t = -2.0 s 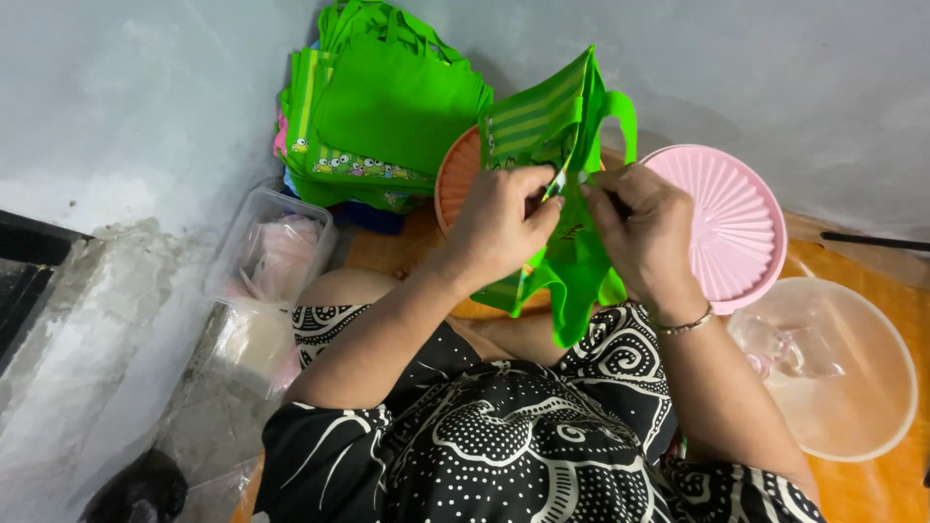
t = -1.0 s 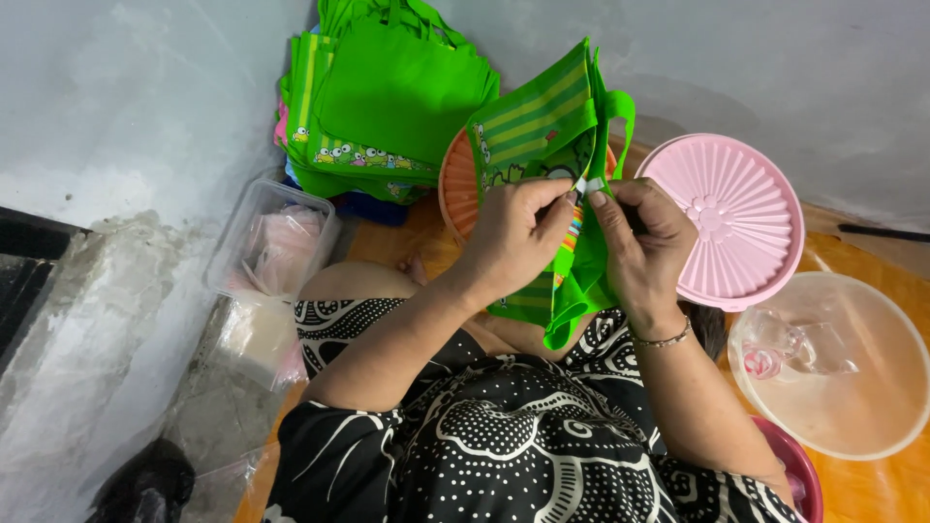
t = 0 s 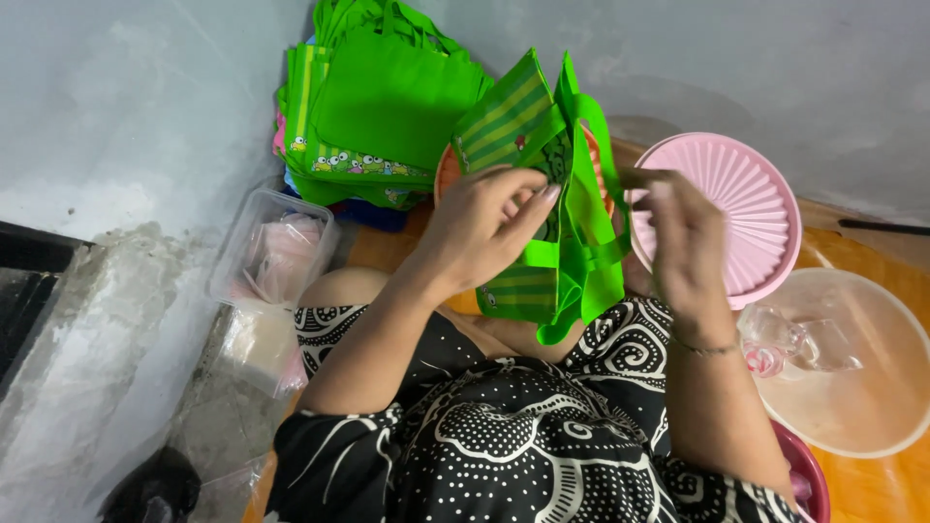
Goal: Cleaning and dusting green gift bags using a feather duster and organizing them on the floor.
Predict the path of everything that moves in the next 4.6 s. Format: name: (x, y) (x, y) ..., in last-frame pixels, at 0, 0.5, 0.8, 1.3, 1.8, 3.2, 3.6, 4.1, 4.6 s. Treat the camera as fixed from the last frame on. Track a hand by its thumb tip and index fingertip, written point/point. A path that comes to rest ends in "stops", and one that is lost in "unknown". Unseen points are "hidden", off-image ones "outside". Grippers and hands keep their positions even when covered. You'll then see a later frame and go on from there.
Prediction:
green frog-print gift bag: (546, 192) (548, 187) (569, 180) (553, 164) (538, 175) (611, 187) (579, 193) (533, 185) (521, 211)
left hand: (548, 195)/(544, 186) (576, 311)/(556, 252) (523, 225)/(526, 227) (548, 254)/(542, 256) (564, 276)/(513, 212) (508, 216)/(504, 172) (485, 268)/(463, 250) (453, 158)/(442, 150) (634, 17)/(553, 14)
right hand: (662, 187)/(633, 179) (581, 309)/(605, 261) (653, 219)/(655, 233) (541, 261)/(555, 223) (583, 279)/(635, 267) (507, 266)/(509, 260) (673, 214)/(701, 189) (610, 231)/(605, 220) (593, 257)/(602, 222)

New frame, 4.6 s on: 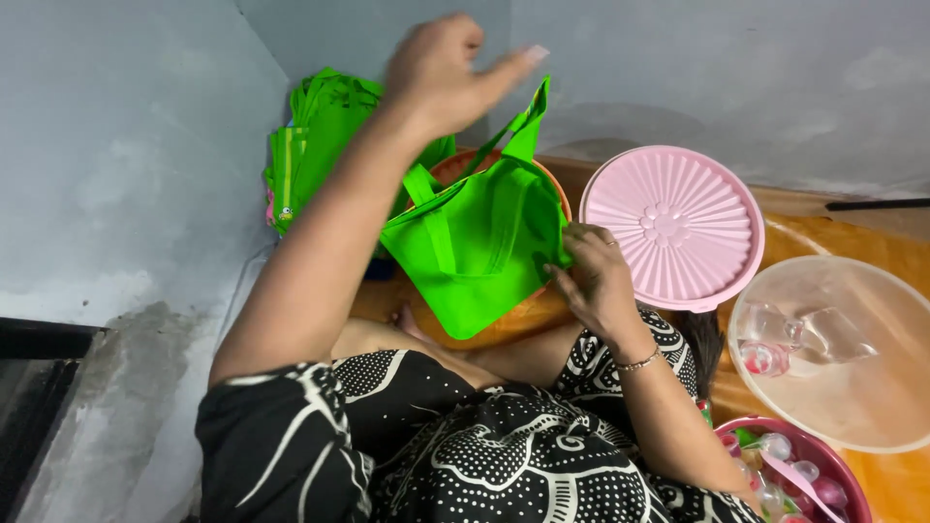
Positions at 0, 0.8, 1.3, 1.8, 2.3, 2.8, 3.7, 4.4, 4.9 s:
green frog-print gift bag: (480, 240) (514, 226) (521, 228) (534, 236) (509, 221) (508, 236) (515, 229) (526, 229) (516, 211)
brown feather duster: (705, 349) (705, 349) (705, 349) (705, 349) (705, 349) (705, 349) (705, 349) (714, 366) (772, 369)
left hand: (532, 66)/(469, 73) (552, 158)/(559, 110) (558, 151)/(573, 133) (573, 186)/(588, 169) (536, 163)/(563, 121) (539, 186)/(585, 172) (436, 92)/(454, 29) (429, 227)/(425, 187) (440, 192)/(442, 180)
right hand: (551, 272)/(553, 239) (572, 228)/(587, 194) (567, 222)/(559, 220) (577, 188)/(625, 165) (569, 219)/(617, 164) (557, 241)/(582, 208) (590, 239)/(609, 208) (704, 410)/(722, 420) (765, 490)/(750, 465)

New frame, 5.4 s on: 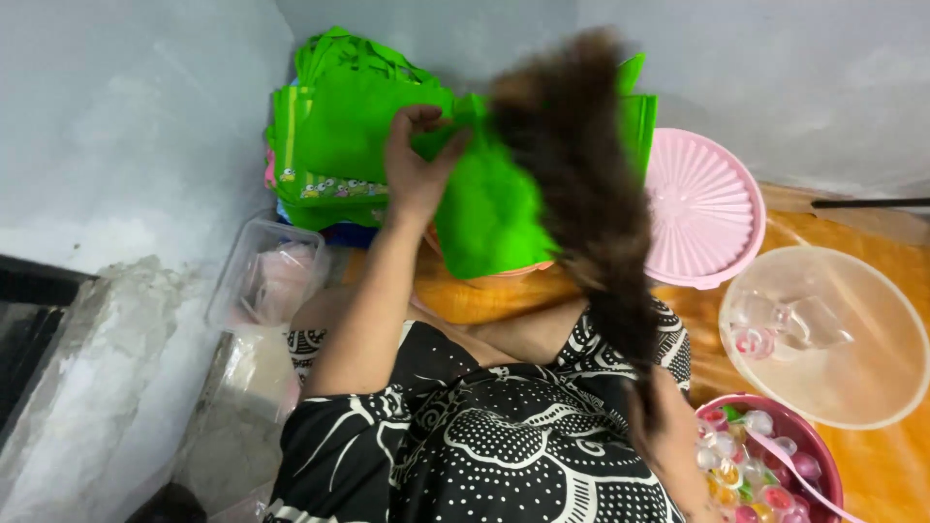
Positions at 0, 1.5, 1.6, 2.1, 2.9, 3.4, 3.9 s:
green frog-print gift bag: (520, 186) (506, 155) (479, 173) (490, 166) (473, 174) (471, 181) (479, 181)
brown feather duster: (599, 232) (495, 214) (582, 197) (679, 230) (566, 186) (569, 223) (609, 217)
left hand: (460, 143)/(437, 119) (385, 164)/(419, 150) (386, 167)/(421, 148) (398, 173)/(423, 150) (394, 167)/(425, 158) (398, 179)/(415, 167) (441, 119)/(400, 120)
right hand: (633, 388)/(642, 370) (567, 333)/(577, 309) (590, 314)/(595, 297) (664, 353)/(671, 336) (584, 300)/(590, 291) (577, 322)/(579, 306) (598, 341)/(601, 325)

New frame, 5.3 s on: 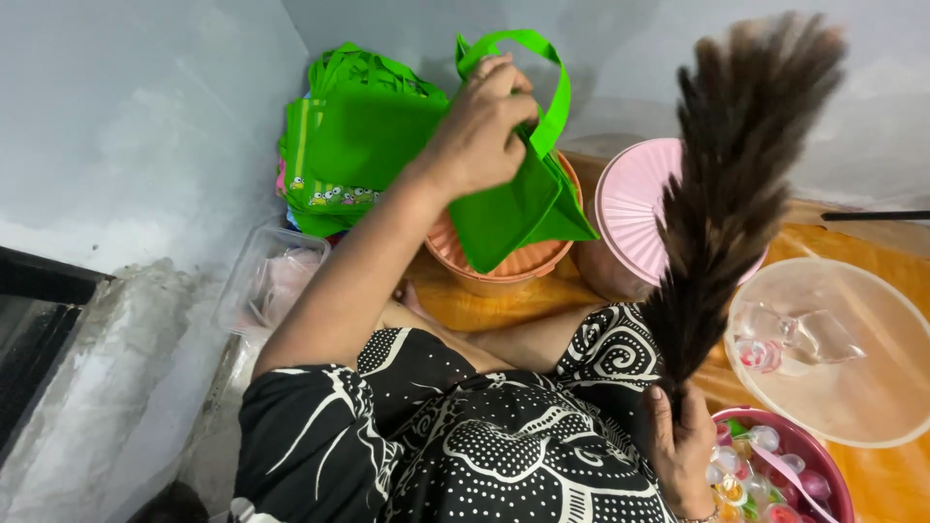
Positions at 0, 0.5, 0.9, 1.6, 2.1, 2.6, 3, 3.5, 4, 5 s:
green frog-print gift bag: (516, 177) (498, 165) (506, 156) (502, 178) (492, 185) (511, 167) (533, 198) (509, 221) (510, 184) (480, 207)
brown feather duster: (719, 240) (679, 259) (576, 280) (652, 168) (484, 128) (321, 255) (496, 172) (545, 223) (459, 220) (572, 232)
left hand: (507, 133)/(530, 126) (529, 226)/(500, 181) (480, 187)/(490, 209) (491, 203)/(474, 176) (492, 218)/(491, 194) (489, 215)/(480, 193) (480, 205)/(463, 183) (468, 161)/(477, 154) (405, 181)/(437, 153) (427, 201)/(436, 197)
right hand: (655, 393)/(662, 378) (654, 397)/(650, 386) (624, 389)/(631, 380) (613, 312)/(639, 295) (550, 244)/(561, 236) (508, 303)/(497, 251) (521, 309)/(522, 332) (542, 315)/(538, 315) (546, 333)/(534, 283) (570, 306)/(577, 263)

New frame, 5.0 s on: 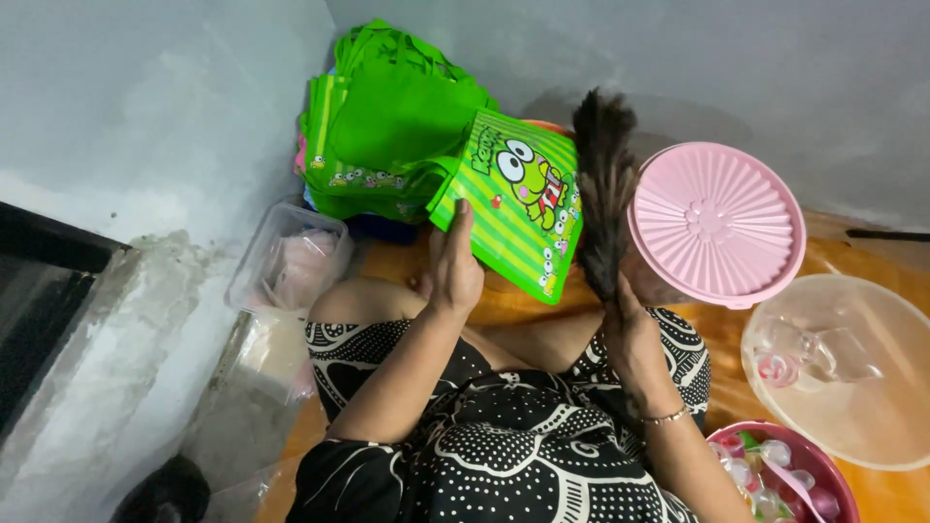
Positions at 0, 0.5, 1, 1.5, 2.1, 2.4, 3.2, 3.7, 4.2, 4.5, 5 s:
green frog-print gift bag: (516, 200) (507, 207) (512, 204) (510, 193) (521, 191) (505, 177) (523, 162) (511, 201) (511, 195) (521, 202) (515, 184)
brown feather duster: (604, 232) (600, 214) (616, 227) (631, 230) (629, 238) (627, 341) (783, 270) (610, 240) (615, 260) (530, 217) (523, 202)
left hand: (464, 192)/(471, 188) (477, 219)/(454, 201) (440, 224)/(389, 211) (494, 139)/(490, 141) (526, 119)/(538, 111) (495, 118)/(510, 111) (540, 94)/(546, 68) (506, 122)/(497, 119) (499, 115)/(497, 122) (486, 175)/(494, 162) (475, 147)/(473, 141)
right hand: (597, 307)/(607, 263) (602, 310)/(606, 265) (616, 317)/(625, 282) (642, 341)/(647, 306) (662, 394)/(657, 342) (699, 449)/(689, 419) (782, 435)/(786, 397) (619, 336)/(616, 296) (622, 336)/(617, 293) (593, 364)/(587, 307) (588, 361)/(586, 303)

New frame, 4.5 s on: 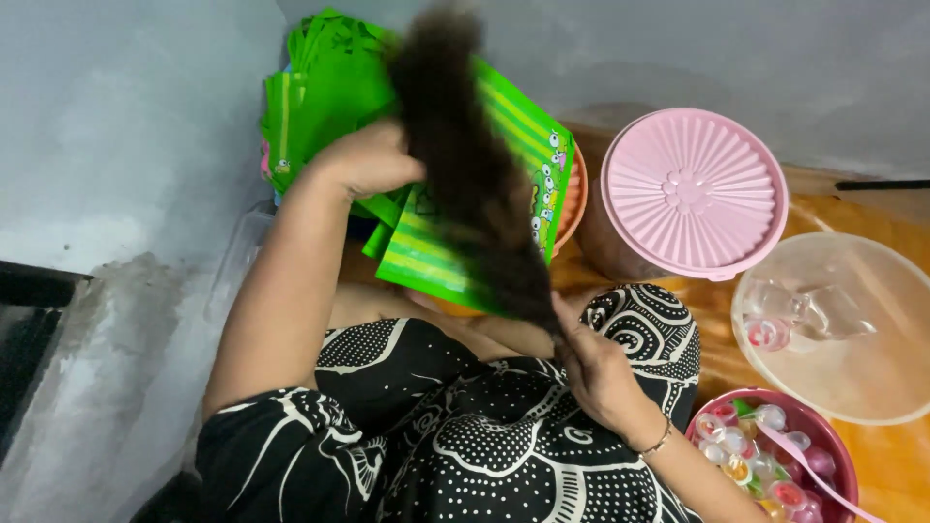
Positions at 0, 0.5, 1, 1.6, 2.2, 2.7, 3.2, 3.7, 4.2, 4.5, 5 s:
green frog-print gift bag: (480, 189) (471, 171) (461, 171) (466, 170) (425, 143) (393, 123) (484, 171) (493, 175) (488, 156) (503, 171) (451, 164)
brown feather duster: (491, 203) (481, 188) (508, 188) (462, 195) (544, 229) (616, 226) (582, 193) (552, 187) (665, 208) (588, 248) (488, 202)
left hand: (439, 165)/(448, 149) (424, 136)/(422, 130) (411, 150)/(419, 143) (421, 122)/(411, 115) (380, 117)/(386, 88) (373, 45)/(389, 12) (461, 140)/(484, 110) (480, 117)/(484, 111) (472, 90)/(485, 94) (480, 100)/(492, 61) (532, 274)/(507, 221)
right hand: (567, 348)/(556, 292) (561, 346)/(553, 288) (564, 343)/(558, 284) (556, 344)/(546, 284) (575, 336)/(558, 296) (634, 344)/(632, 303) (595, 304)/(595, 256) (585, 315)/(588, 267) (661, 315)/(669, 276) (604, 330)/(600, 287) (561, 349)/(544, 302)

